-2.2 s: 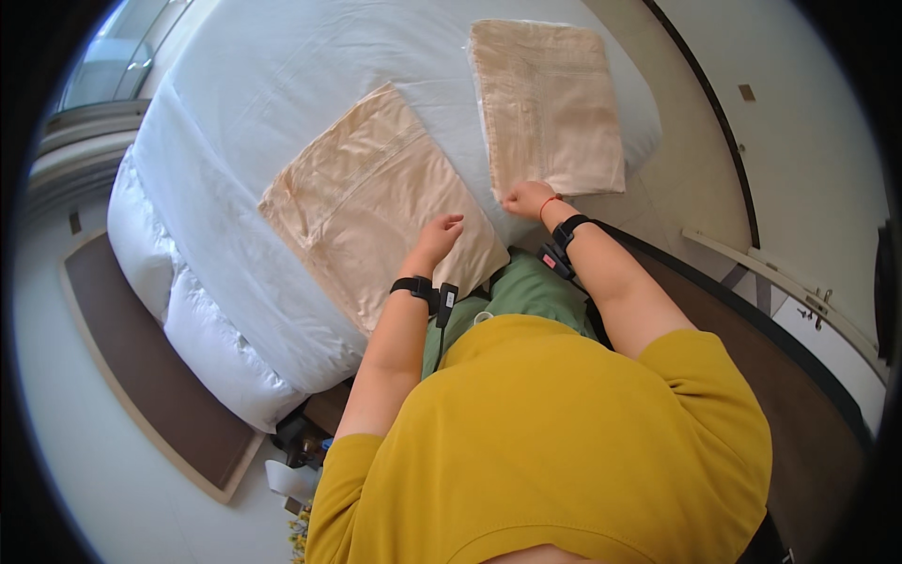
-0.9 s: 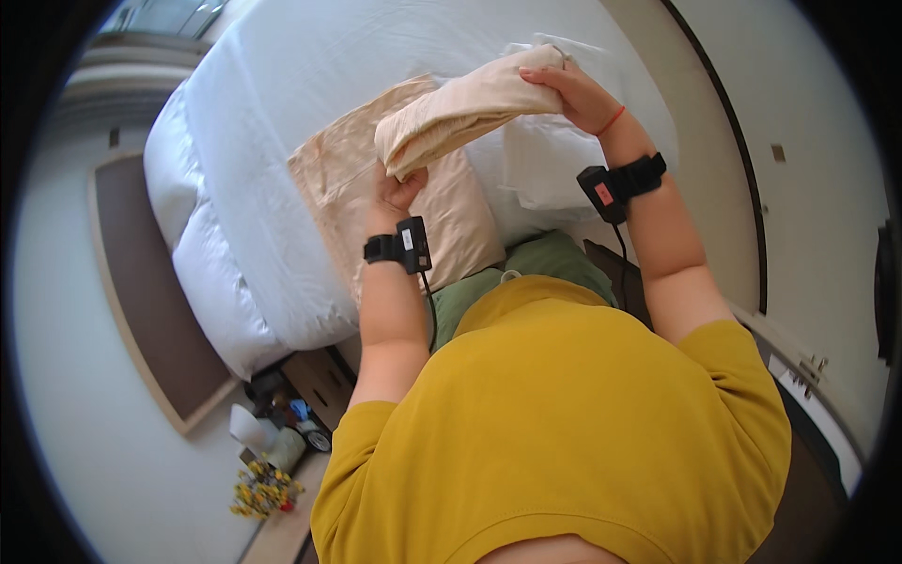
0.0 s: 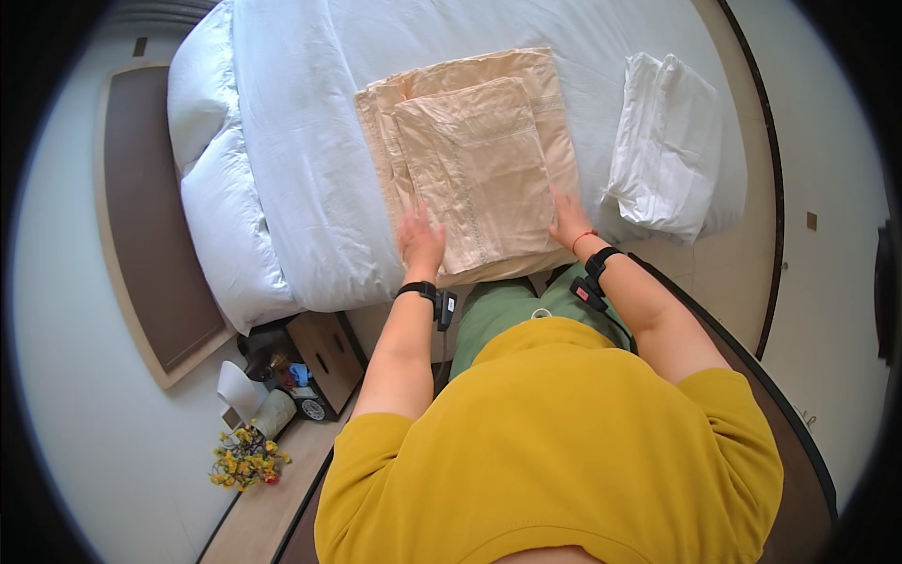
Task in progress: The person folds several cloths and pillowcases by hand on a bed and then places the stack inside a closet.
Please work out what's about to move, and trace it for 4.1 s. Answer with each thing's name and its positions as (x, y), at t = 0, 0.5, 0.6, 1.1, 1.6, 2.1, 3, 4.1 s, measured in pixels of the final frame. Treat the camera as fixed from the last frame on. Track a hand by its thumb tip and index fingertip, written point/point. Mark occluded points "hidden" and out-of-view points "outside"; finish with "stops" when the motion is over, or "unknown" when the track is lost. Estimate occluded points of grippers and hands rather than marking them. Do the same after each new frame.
small folded peach pillowcase: (472, 176) (485, 152) (485, 152) (485, 152) (485, 152) hidden hidden hidden
folded white cloth: (667, 145) (667, 145) (667, 145) (653, 133) (661, 122) (473, 148) (467, 159) (467, 159)
folded green towel: hidden hidden hidden hidden (678, 133) (678, 133) (678, 133) (646, 138)
left hand: (433, 231)/(412, 215) (522, 212)/(523, 203) (546, 208)/(547, 202) (630, 162)/(594, 140) (630, 154)/(622, 160) (439, 209)/(434, 204) (478, 215)/(485, 206) (592, 195)/(584, 194)
right hand: (546, 228)/(543, 201) (578, 165)/(581, 157) (638, 148)/(650, 138) (698, 144)/(693, 156) (703, 127)/(686, 114) (555, 139)/(531, 125) (556, 195)/(554, 188) (687, 139)/(684, 144)

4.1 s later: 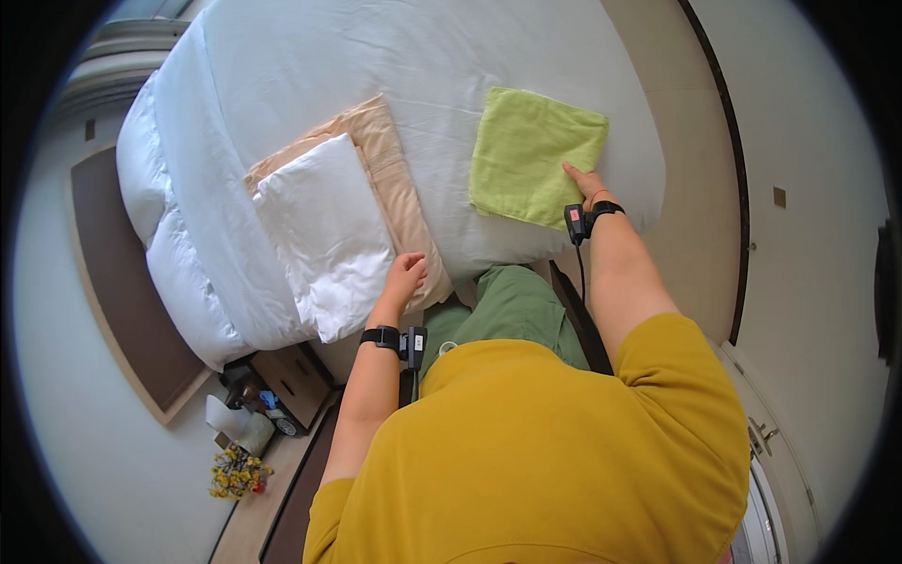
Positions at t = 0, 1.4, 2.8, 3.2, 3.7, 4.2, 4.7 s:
large folded peach cloth: (386, 169) (386, 169) (265, 238) (255, 208) (256, 209) (259, 233) (269, 240)
folded white cloth: (327, 235) (327, 235) (292, 192) (303, 172) (304, 174) (293, 188) (295, 198)
folded green towel: (536, 158) (350, 258) (350, 258) (348, 244) (349, 237) (344, 253) (352, 257)
left hand: (427, 258)/(426, 254) (348, 321)/(320, 295) (289, 277)/(300, 272) (299, 271)/(300, 261) (295, 263)/(302, 260) (293, 270)/(300, 266) (293, 273)/(294, 268)
right hand: (565, 161)/(571, 163) (362, 265)/(339, 249) (385, 209)/(390, 205) (387, 195)/(392, 188) (389, 189)/(399, 183) (382, 207)/(390, 200) (383, 220)/(384, 219)

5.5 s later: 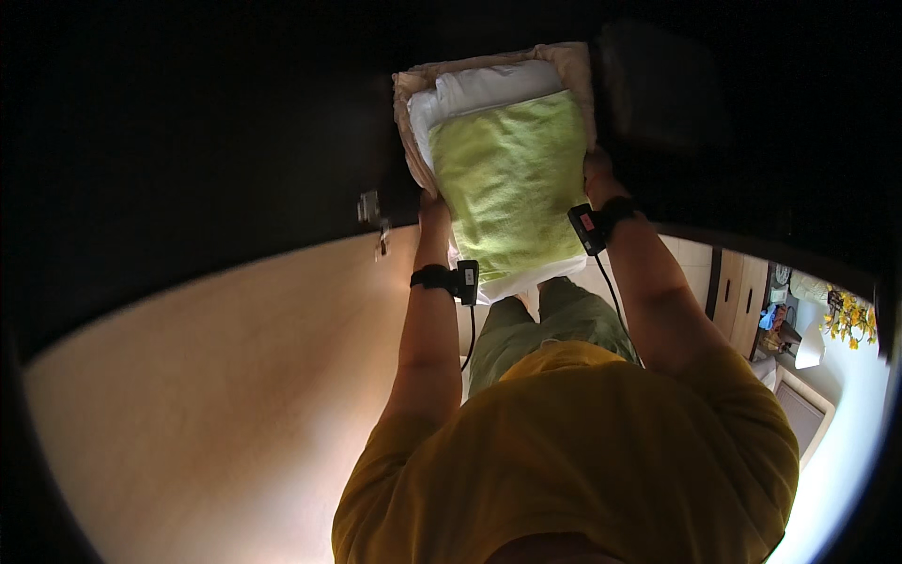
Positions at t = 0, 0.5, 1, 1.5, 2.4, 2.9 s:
large folded peach cloth: (407, 127) (425, 159) (420, 195) (434, 201) (431, 193) (427, 226)
folded white cloth: (488, 89) (506, 226) (499, 246) (517, 236) (513, 225) (499, 248)
folded green towel: (509, 183) (497, 152) (483, 174) (501, 171) (499, 167) (496, 185)
left hand: (446, 185)/(441, 184) (455, 180)/(426, 185) (455, 231)/(465, 229) (463, 266)/(471, 279) (476, 255)/(492, 262) (424, 381)/(432, 373)
right hand: (582, 144)/(578, 144) (556, 137)/(572, 126) (558, 197)/(534, 216) (593, 240)/(580, 262) (571, 234)/(567, 245) (564, 279)/(563, 264)

